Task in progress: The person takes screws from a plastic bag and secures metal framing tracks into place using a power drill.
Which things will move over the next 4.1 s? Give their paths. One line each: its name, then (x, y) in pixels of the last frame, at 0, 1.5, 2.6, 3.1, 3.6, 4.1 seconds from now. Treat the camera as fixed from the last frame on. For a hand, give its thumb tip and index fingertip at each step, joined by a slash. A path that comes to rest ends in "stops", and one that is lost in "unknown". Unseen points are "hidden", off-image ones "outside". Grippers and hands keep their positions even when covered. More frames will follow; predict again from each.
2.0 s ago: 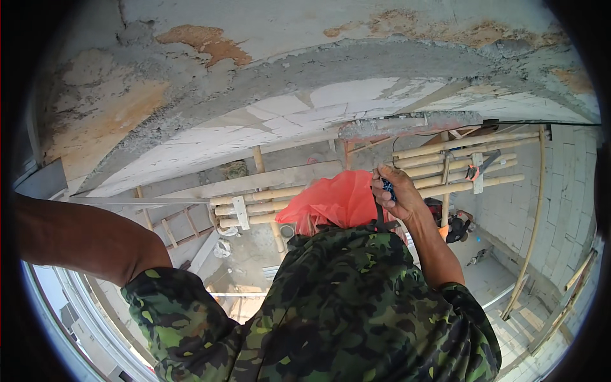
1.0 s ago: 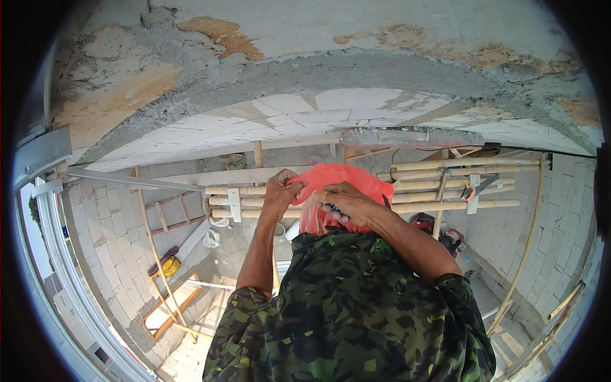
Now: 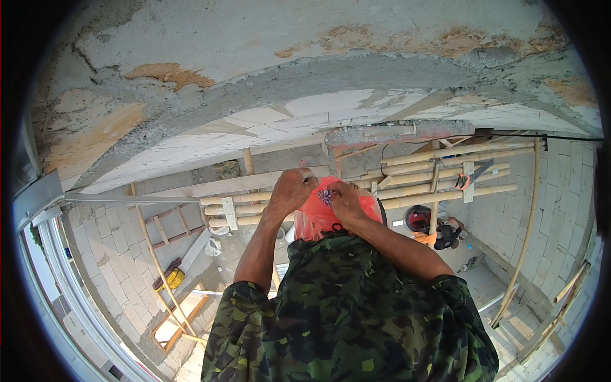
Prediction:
red plastic bag: (327, 205) (479, 181) stops
handful of small screws: (326, 196) (384, 183) hidden hidden hidden hidden
single self-drilling screw: hidden hidden (354, 43) (339, 28) hidden hidden
left hand: (314, 180)/(308, 184) (377, 185)/(383, 175) (369, 41)/(343, 29) (349, 25)/(330, 17) (342, 3)/outside (467, 52)/(450, 36)
right hand: (333, 191)/(327, 192) (395, 177)/(371, 166) (403, 189)/(393, 188) (404, 189)/(395, 188) (429, 190)/(422, 187) (463, 181)/(457, 179)

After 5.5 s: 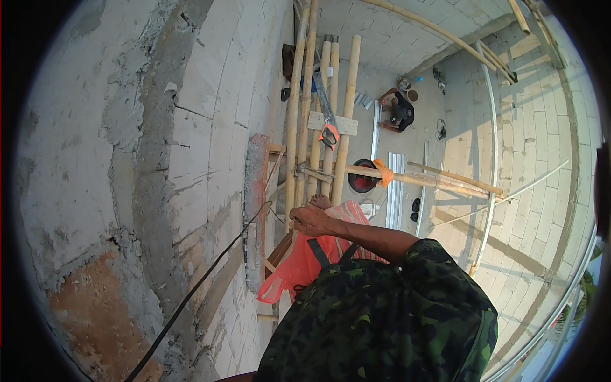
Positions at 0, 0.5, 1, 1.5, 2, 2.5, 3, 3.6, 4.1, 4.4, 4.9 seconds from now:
left hand: (156, 360)/(149, 360) (160, 374)/(154, 375) outside outside outside outside outside outside unknown
right hand: (292, 225)/(294, 220) (286, 239)/(288, 232) (280, 225)/(283, 218) (242, 203)/(236, 196) unknown

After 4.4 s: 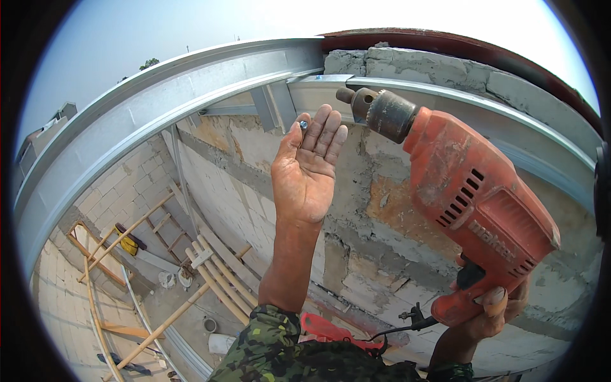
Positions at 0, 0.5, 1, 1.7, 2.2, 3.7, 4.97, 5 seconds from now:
red corded power drill: (468, 196) (426, 228) (422, 234) (415, 226) (412, 179) (397, 88) (383, 76) (384, 76)
single self-drilling screw: (303, 125) (326, 148) (335, 159) (321, 153) (303, 101) (282, 57) (271, 67) (272, 66)
left hand: (289, 128)/(303, 119) (312, 150)/(324, 140) (323, 160)/(334, 153) (373, 212)/(390, 184) (366, 157)/(394, 143) (86, 106)/(110, 61) (99, 91)/(124, 96) (99, 92)/(124, 96)
right hand: (502, 286)/(509, 238) (449, 281)/(460, 245) (440, 288)/(458, 252) (435, 276)/(446, 243) (427, 265)/(420, 216) (431, 150)/(406, 127) (426, 109)/(400, 102) (425, 110)/(399, 104)

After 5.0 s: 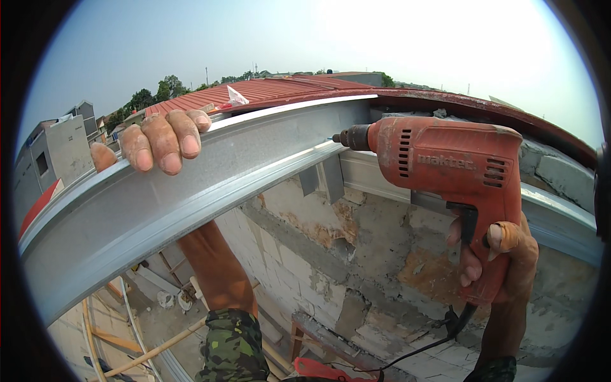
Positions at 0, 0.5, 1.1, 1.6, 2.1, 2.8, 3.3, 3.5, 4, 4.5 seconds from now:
long galvanized steel channel: (186, 181) (198, 178) (218, 174) (217, 175) (216, 173) (222, 172) (222, 173) (227, 171) (230, 170) (236, 168)
left hand: (100, 143)/(137, 174) (96, 148)/(132, 172) (103, 139)/(134, 174) (100, 141)/(131, 176) (103, 142)/(135, 169) (105, 152)/(136, 190) (104, 150)/(138, 182) (99, 156)/(134, 188) (103, 145)/(138, 177) (100, 141)/(138, 182)
right hand: (499, 226)/(463, 199) (488, 220)/(458, 197) (491, 210)/(460, 191) (486, 218)/(461, 197) (489, 212)/(460, 196) stops

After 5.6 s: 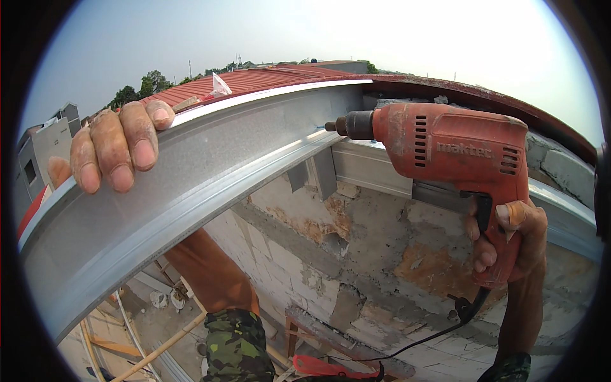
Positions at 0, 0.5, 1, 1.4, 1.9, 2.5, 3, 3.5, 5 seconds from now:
red corded power drill: (458, 153) (457, 151) (457, 151) (459, 151) (458, 152) (458, 151) (452, 152) (452, 151) (447, 162)
long galvanized steel channel: (181, 179) (184, 176) (184, 176) (184, 176) (180, 180) (182, 179) (174, 182) (167, 183) (124, 218)
left hand: (54, 160)/(86, 202) (57, 151)/(85, 199) (57, 153)/(88, 200) (57, 153)/(86, 203) (53, 157)/(85, 204) (50, 161)/(98, 209) (57, 159)/(88, 207) (63, 151)/(84, 181) (56, 142)/(93, 195)
right hand: (504, 210)/(473, 195) (503, 209)/(474, 198) (503, 209)/(470, 191) (504, 210)/(471, 194) (503, 208)/(472, 195) (503, 208)/(472, 194) (495, 209)/(466, 187) (494, 214)/(466, 182) (476, 240)/(457, 207)

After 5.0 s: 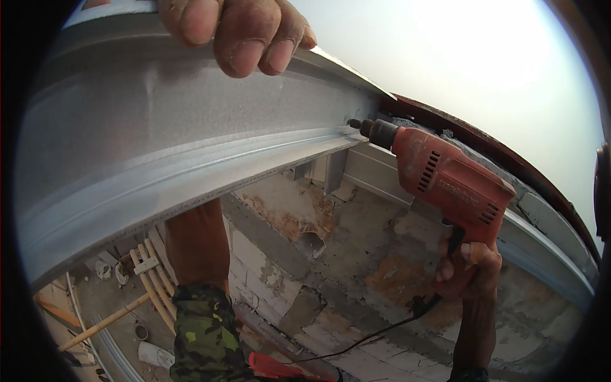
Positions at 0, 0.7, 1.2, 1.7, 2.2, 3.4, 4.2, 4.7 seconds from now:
red corded power drill: (451, 183) (458, 181) (458, 183) (453, 189) (451, 185) (448, 188) (464, 176) (475, 175)
long galvanized steel channel: (191, 124) (173, 144) (179, 125) (185, 117) (185, 113) (194, 110) (272, 134) hidden
left hand: outside/(205, 45) outside/(257, 59) outside/(247, 46) outside/(180, 34) outside/(181, 26) outside/(178, 22) (126, 2)/(180, 44) unknown
right hand: (467, 250)/(451, 223) (477, 240)/(456, 222) (478, 237)/(459, 227) (464, 246)/(448, 217) (462, 245)/(448, 215) (461, 244)/(447, 217) (479, 242)/(461, 219) (495, 235)/(470, 220)

